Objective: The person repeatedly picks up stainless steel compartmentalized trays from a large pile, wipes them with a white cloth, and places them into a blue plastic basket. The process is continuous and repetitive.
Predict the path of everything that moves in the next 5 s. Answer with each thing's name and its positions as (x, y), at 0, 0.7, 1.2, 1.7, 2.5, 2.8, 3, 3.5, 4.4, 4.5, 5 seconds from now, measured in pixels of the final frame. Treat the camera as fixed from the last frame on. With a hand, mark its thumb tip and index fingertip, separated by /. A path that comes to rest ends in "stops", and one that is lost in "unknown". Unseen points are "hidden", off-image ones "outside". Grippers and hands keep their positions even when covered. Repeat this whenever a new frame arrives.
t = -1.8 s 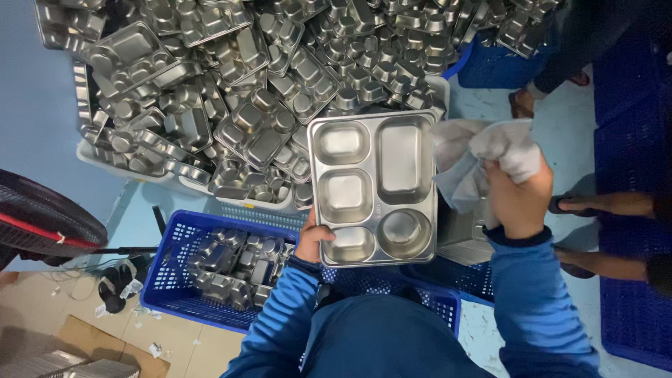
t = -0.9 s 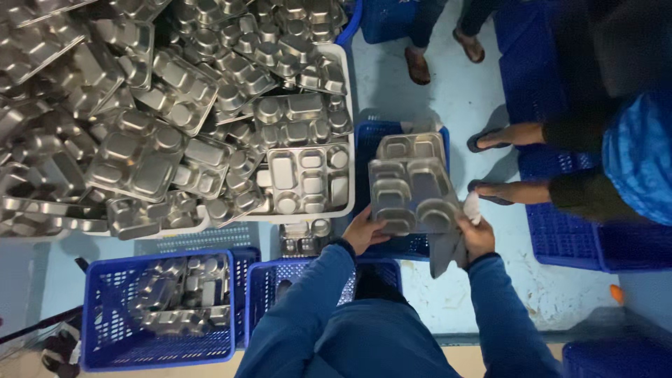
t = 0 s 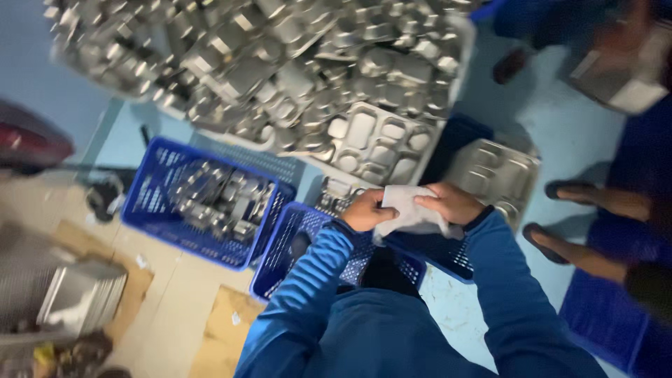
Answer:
white cloth: (412, 213) (295, 171) (314, 182) (333, 176) (376, 148) (393, 106) (333, 154) (302, 107) (349, 151) (323, 154) (405, 137)
steel compartment tray: hidden (204, 180) (213, 178) (222, 158) (267, 86) (275, 108) (278, 116) (283, 108) (210, 168) (195, 153) (246, 128)
left hand: (397, 214)/(404, 203) (293, 204)/(288, 189) (238, 179)/(221, 184) (244, 227)/(241, 205) (216, 142)/(232, 125) (230, 157)/(244, 119) (231, 146)/(250, 119) (225, 130)/(242, 104) (208, 189)/(223, 129) (243, 196)/(246, 134) (211, 156)/(208, 122)
right hand: (418, 200)/(413, 202) (318, 168)/(313, 167) (327, 183)/(322, 181) (331, 180)/(328, 177) (349, 137)/(381, 107) (374, 113)/(379, 96) (322, 152)/(322, 136) (289, 183)/(280, 144) (327, 129)/(341, 117) (329, 136)/(321, 115) (388, 150)/(371, 136)

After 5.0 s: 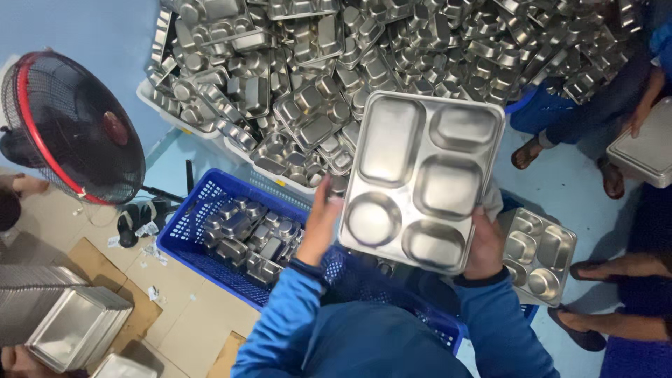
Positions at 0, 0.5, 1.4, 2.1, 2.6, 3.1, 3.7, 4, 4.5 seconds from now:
white cloth: (490, 202) (498, 199) (436, 174) (446, 204) (450, 238) (408, 254) (484, 240) (494, 295) (525, 329)
steel compartment tray: (422, 183) (386, 198) (415, 210) (403, 226) (386, 151) (416, 140) (463, 199) (507, 205) (549, 263)
left hand: (345, 197)/(332, 172) (332, 184)/(351, 185) (368, 200)/(382, 197) (382, 218)/(386, 224) (315, 151)/(337, 143) (343, 161)/(360, 151) (417, 204)/(411, 184) (436, 231)/(436, 202) (487, 268)/(490, 258)
right hand: (477, 209)/(459, 197) (538, 200)/(518, 179) (404, 215)/(401, 188) (437, 178)/(434, 179) (467, 176)/(453, 177) (451, 221)/(432, 210) (476, 256)/(473, 244) (543, 280)/(527, 273) (552, 308)/(548, 311)

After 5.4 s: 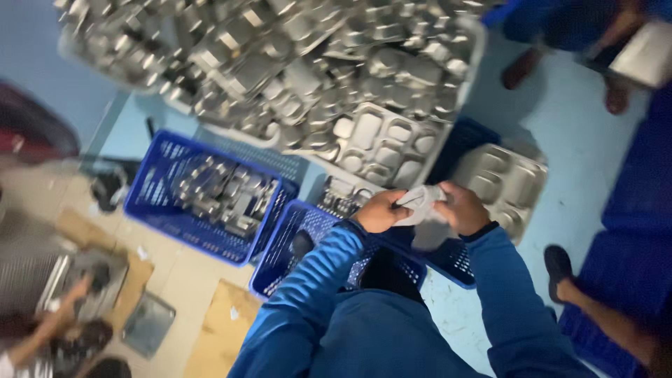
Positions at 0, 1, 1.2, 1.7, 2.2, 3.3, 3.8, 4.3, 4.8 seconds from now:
white cloth: (422, 206) (322, 195) (335, 203) (328, 217) (383, 184) (375, 232) (466, 143) (407, 173) (337, 228)
steel compartment tray: hidden (244, 183) (249, 188) (229, 201) (298, 140) (279, 165) (289, 187) (294, 182) (319, 167)
left hand: (409, 213)/(412, 203) (280, 183)/(256, 197) (290, 184)/(268, 190) (238, 231)/(230, 222) (265, 221)/(229, 178) (151, 210)/(201, 144) (186, 231)/(223, 165) (200, 199)/(253, 149) (289, 217)/(319, 165)
right hand: (435, 204)/(436, 190) (332, 206)/(342, 198) (341, 214)/(352, 208) (342, 222)/(350, 208) (361, 216)/(372, 195) (411, 169)/(376, 137) (458, 167)/(446, 137) (391, 215)/(389, 181) (322, 297)/(326, 222)

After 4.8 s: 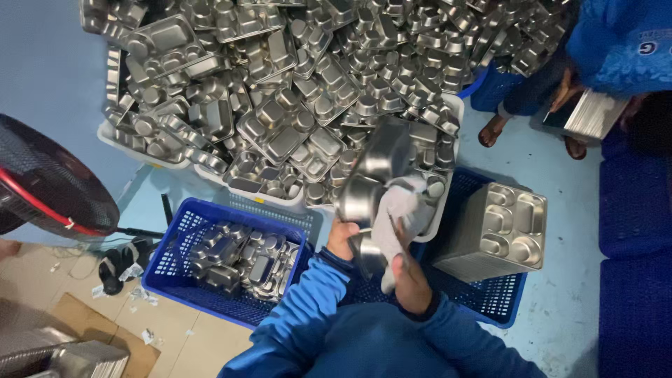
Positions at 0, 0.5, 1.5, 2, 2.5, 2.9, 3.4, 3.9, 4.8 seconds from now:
white cloth: (401, 218) (400, 203) (411, 212) (410, 267) (424, 244) (419, 203) (364, 247) (420, 219) (431, 191)
steel compartment tray: (373, 194) (398, 187) (366, 185) (368, 199) (392, 176) (352, 186) (385, 196) (395, 204) (391, 222)
left hand: (357, 228)/(369, 196) (386, 250)/(378, 167) (308, 210)/(337, 181) (385, 271)/(403, 204) (342, 224)/(327, 191) (306, 208)/(317, 196) (338, 218)/(333, 184) (338, 233)/(344, 199) (348, 247)/(359, 213)
right hand: (400, 259)/(390, 220) (427, 206)/(403, 180) (412, 213)/(406, 197) (420, 219)/(401, 211) (431, 208)/(432, 202) (391, 233)/(426, 193) (362, 269)/(355, 257) (410, 241)/(416, 208) (412, 217)/(418, 192)

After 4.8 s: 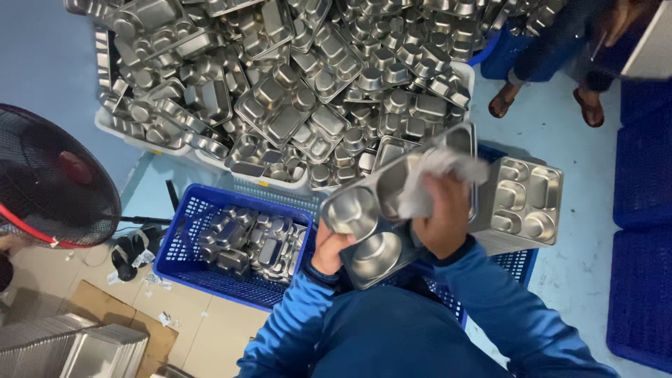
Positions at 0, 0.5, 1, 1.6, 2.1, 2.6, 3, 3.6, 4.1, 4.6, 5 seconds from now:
white cloth: (436, 176) (369, 223) (463, 274) (510, 305) (570, 263) (497, 228) (366, 191) (300, 226) (309, 226) (315, 225) (294, 198)
steel compartment tray: (394, 207) (408, 218) (408, 151) (509, 242) (532, 196) stops
steel compartment tray: hidden hidden hidden hidden hidden hidden hidden (211, 200) (211, 200) (237, 209) (239, 196)
left hand: (349, 236)/(360, 201) (354, 220)/(365, 193) (367, 182)/(367, 167) (463, 247)/(467, 246) (499, 248)/(485, 227) (491, 240)/(477, 195) (356, 223)/(347, 206) (295, 224)/(300, 217) (253, 230)/(256, 226) (260, 231)/(265, 231) (296, 245)/(299, 231)
right hand: (415, 204)/(422, 178) (361, 249)/(360, 209) (463, 258)/(447, 240) (531, 287)/(529, 285) (576, 252)/(588, 250) (514, 236)/(504, 203) (382, 219)/(369, 192) (316, 236)/(307, 230) (317, 236)/(307, 222) (321, 226)/(322, 215) (294, 207)/(290, 192)

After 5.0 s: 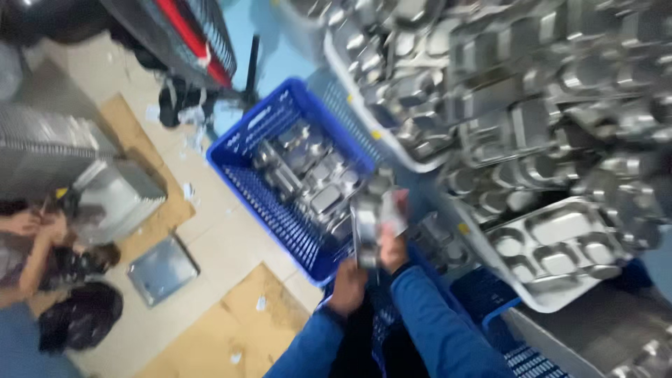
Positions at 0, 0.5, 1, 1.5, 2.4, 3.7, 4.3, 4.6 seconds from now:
white cloth: (393, 213) (608, 246) outside outside outside outside outside outside
steel compartment tray: (370, 223) outside outside outside outside outside outside outside
left hand: (367, 273)/(379, 260) outside/(426, 376) outside outside (446, 329)/(442, 322) (585, 377)/(616, 363) outside outside
right hand: (387, 224)/(392, 202) (612, 300)/(592, 263) outside outside outside outside outside outside

